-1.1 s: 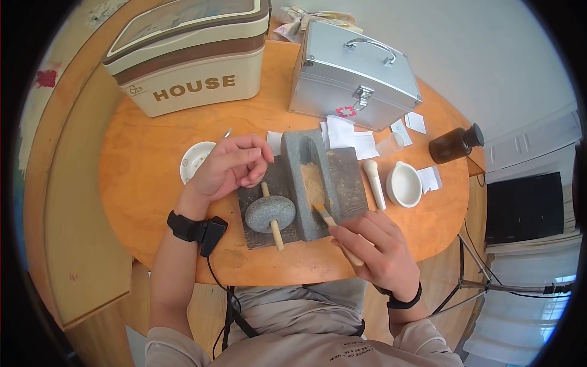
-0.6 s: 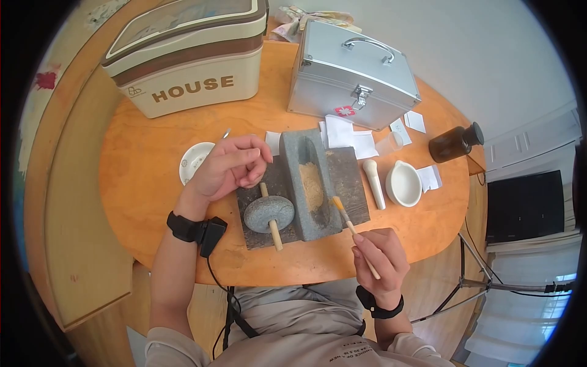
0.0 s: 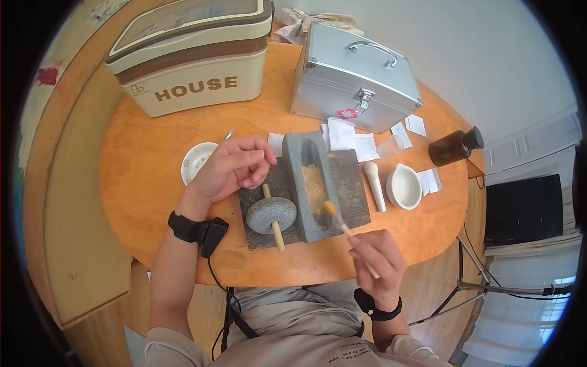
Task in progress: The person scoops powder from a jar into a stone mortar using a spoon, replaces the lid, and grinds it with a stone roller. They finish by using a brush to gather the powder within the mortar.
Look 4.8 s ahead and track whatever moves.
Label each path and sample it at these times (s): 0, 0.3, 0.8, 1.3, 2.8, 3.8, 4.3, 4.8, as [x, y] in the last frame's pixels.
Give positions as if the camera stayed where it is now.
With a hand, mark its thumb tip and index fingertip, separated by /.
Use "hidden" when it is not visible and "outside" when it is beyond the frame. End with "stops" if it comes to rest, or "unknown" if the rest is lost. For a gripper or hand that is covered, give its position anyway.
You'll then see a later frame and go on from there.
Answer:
small wooden-handled brush: [351, 239] [345, 241] [345, 237] [339, 234] [340, 192] [337, 185] [332, 166] [337, 175]
right hand: [350, 249]/[351, 236] [348, 249]/[350, 237] [352, 246]/[352, 233] [337, 247]/[336, 233] [339, 202]/[339, 187] [335, 190]/[331, 177] [332, 181]/[328, 168] [332, 184]/[331, 171]

